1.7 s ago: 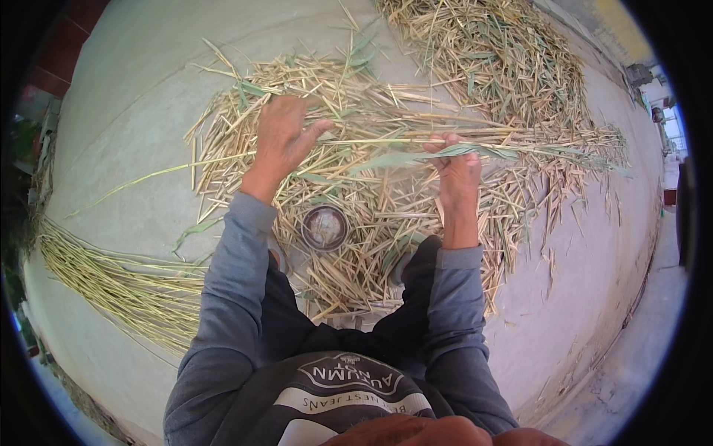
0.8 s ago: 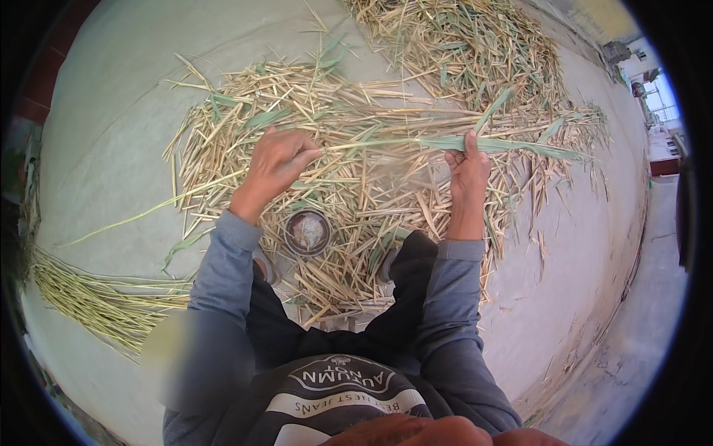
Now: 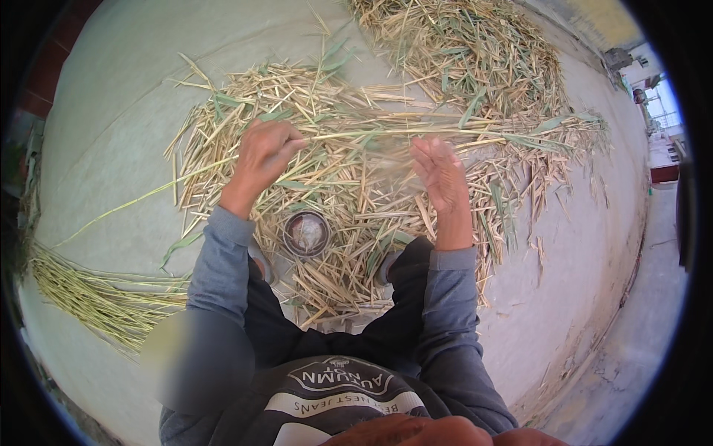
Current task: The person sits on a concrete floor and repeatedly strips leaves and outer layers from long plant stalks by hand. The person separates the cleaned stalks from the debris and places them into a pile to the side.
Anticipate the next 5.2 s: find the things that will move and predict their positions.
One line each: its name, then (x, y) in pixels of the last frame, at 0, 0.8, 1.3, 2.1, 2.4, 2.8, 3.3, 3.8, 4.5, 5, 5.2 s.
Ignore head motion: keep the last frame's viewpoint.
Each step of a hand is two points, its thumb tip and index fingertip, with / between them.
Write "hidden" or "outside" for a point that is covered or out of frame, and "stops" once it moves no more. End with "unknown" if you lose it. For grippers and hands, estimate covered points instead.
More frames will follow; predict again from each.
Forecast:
thin yellow-green plant stalk: (323, 137) (325, 154) (324, 160) (335, 165) (336, 173) (336, 158) (325, 160) (235, 187) (177, 206) (143, 209) (121, 226)
left hand: (302, 145)/(293, 144) (297, 115)/(286, 110) (316, 165)/(308, 162) (357, 165)/(350, 163) (283, 114)/(278, 116) (328, 162)/(321, 156) (336, 163)/(325, 170) (341, 185)/(327, 182) (268, 171)/(260, 172) (271, 174)/(264, 173) (243, 187)/(242, 187)
right hand: (443, 141)/(434, 141) (393, 141)/(388, 144) (418, 136)/(413, 148) (380, 148)/(373, 157) (394, 153)/(387, 162) (404, 144)/(396, 152) (387, 155)/(396, 146) (371, 172)/(380, 165) (335, 148)/(343, 131) (303, 160)/(304, 154) (341, 153)/(346, 136)

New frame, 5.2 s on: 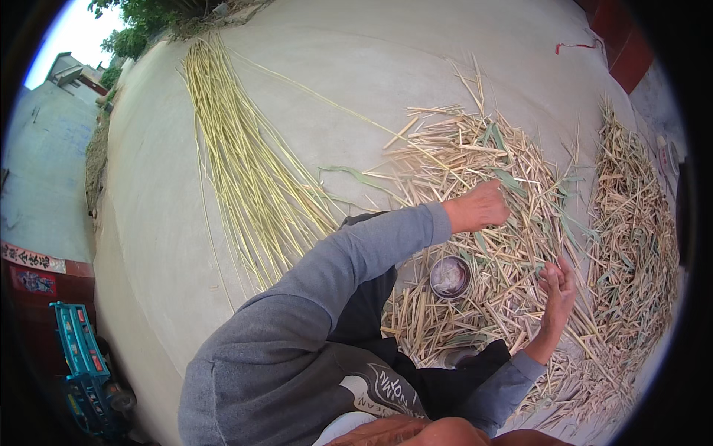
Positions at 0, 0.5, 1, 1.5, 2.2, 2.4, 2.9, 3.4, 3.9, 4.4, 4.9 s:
thin yellow-green plant stalk: (373, 123) (268, 131) hidden hidden hidden hidden hidden hidden hidden hidden hidden
long thick plant stalk with dry sheaths: hidden hidden hidden (563, 326) (563, 326) (563, 326) (559, 323) (599, 337) (605, 323) (601, 306) (597, 308)
left hand: (487, 217)/(488, 217) (316, 200)/(315, 201) (286, 197)/(291, 193) (427, 221)/(430, 216) (424, 273)/(436, 272) (417, 276)/(431, 274) (408, 273)/(416, 272) (457, 271)/(460, 271) (560, 269)/(564, 255) (541, 233)/(544, 227) (512, 230)/(515, 223)
right hand: (553, 269)/(559, 260) (495, 356)/(493, 358) (474, 344)/(474, 345) (461, 368)/(461, 367) (531, 314)/(531, 314) (521, 318)/(520, 321) (519, 317)/(520, 322) (574, 321)/(574, 320) (574, 284)/(575, 277) (573, 283)/(570, 278) (582, 275)/(568, 275)

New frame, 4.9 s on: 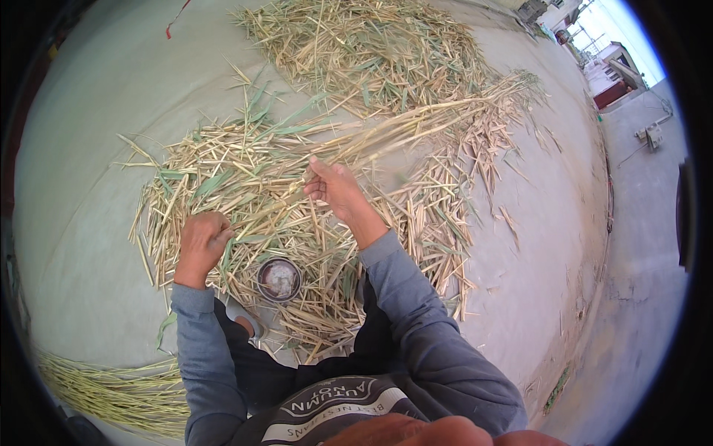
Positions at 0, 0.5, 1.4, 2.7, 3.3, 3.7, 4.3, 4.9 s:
long thick plant stalk with dry sheaths: (356, 151) (334, 110) (275, 185) (252, 192) (275, 185) (265, 188) (231, 190) (263, 196)
left hand: (228, 233)/(222, 229) (188, 193)/(183, 189) (236, 216)/(225, 210) (221, 197)/(214, 222) (230, 206)/(222, 205) (210, 222)/(202, 220) (191, 212)/(181, 211) (236, 219)/(225, 213)
right hand: (311, 159)/(306, 174) (322, 176)/(334, 179) (316, 156)/(312, 157) (338, 162)/(328, 164) (331, 155)/(322, 156) (366, 141)/(361, 144) (361, 143)/(359, 146) (329, 157)/(325, 160)

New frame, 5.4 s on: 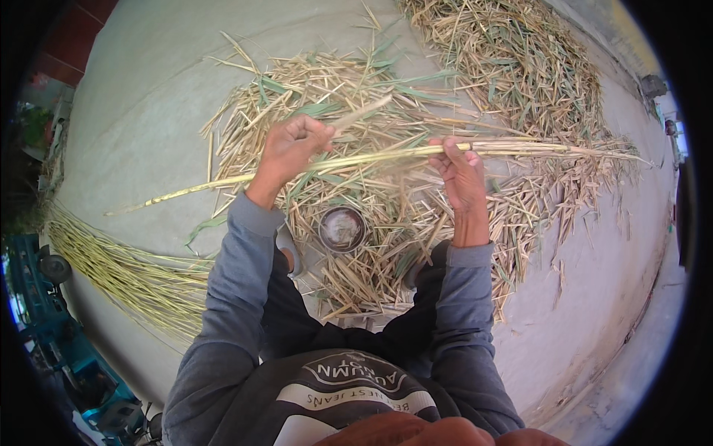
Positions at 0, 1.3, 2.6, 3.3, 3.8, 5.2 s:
long thick plant stalk with dry sheaths: (373, 157) (383, 144) (390, 147) (385, 149) (394, 130) (391, 154)
left hand: (331, 135)/(327, 136) (354, 155)/(347, 142) (373, 156)/(369, 155) (344, 121)/(336, 109) (324, 137)/(317, 124) (354, 120)/(351, 119)
right hand: (450, 141)/(442, 140) (475, 133)/(464, 138) (454, 143)/(447, 137) (441, 148)/(435, 144) (486, 137)/(478, 137) (452, 143)/(445, 153)

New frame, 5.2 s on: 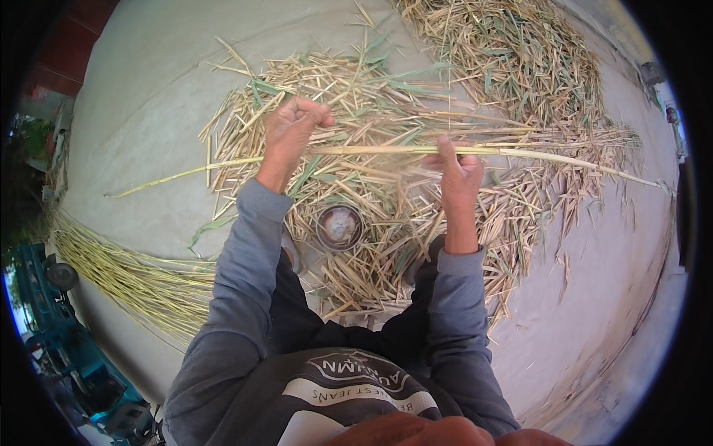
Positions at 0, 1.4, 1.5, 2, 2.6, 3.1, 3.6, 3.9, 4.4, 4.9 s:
long thick plant stalk with dry sheaths: (379, 149) (370, 136) (371, 137) (383, 149) (377, 148) (371, 145) (377, 142) (370, 160) (364, 162) (387, 158)
left hand: (338, 117)/(336, 116) (338, 147)/(333, 147) (343, 148)/(338, 146) (371, 156)/(363, 151) (349, 156)/(340, 154) (344, 160)/(335, 155) (351, 157)/(346, 143) (352, 161)/(348, 158) (318, 134)/(311, 131) (325, 131)/(322, 131)
right hand: (440, 135)/(434, 145) (465, 132)/(457, 126) (456, 132)/(446, 127) (402, 149)/(398, 143) (430, 143)/(423, 133) (420, 160)/(419, 153) (438, 137)/(434, 133) (424, 159)/(425, 153) (448, 160)/(449, 152) (428, 157)/(426, 151)

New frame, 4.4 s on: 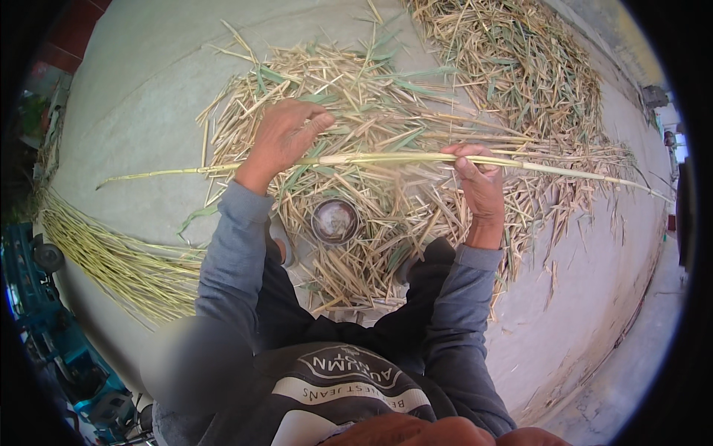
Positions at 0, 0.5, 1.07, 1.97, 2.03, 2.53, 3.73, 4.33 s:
long thick plant stalk with dry sheaths: (373, 157) (398, 155) (381, 140) (368, 139) (367, 139) (369, 142) (423, 132) (368, 139)
left hand: (330, 125)/(321, 121) (337, 122)/(334, 122) (359, 159)/(348, 145) (359, 154)/(350, 133) (346, 155)/(339, 138) (318, 115)/(302, 97) (365, 149)/(360, 134) (352, 147)/(351, 139)
right hand: (456, 162)/(457, 154) (439, 157)/(437, 151) (442, 136)/(437, 133) (438, 134)/(432, 131) (444, 133)/(437, 130) (436, 134)/(430, 131) (414, 138)/(408, 136) (437, 144)/(434, 135)

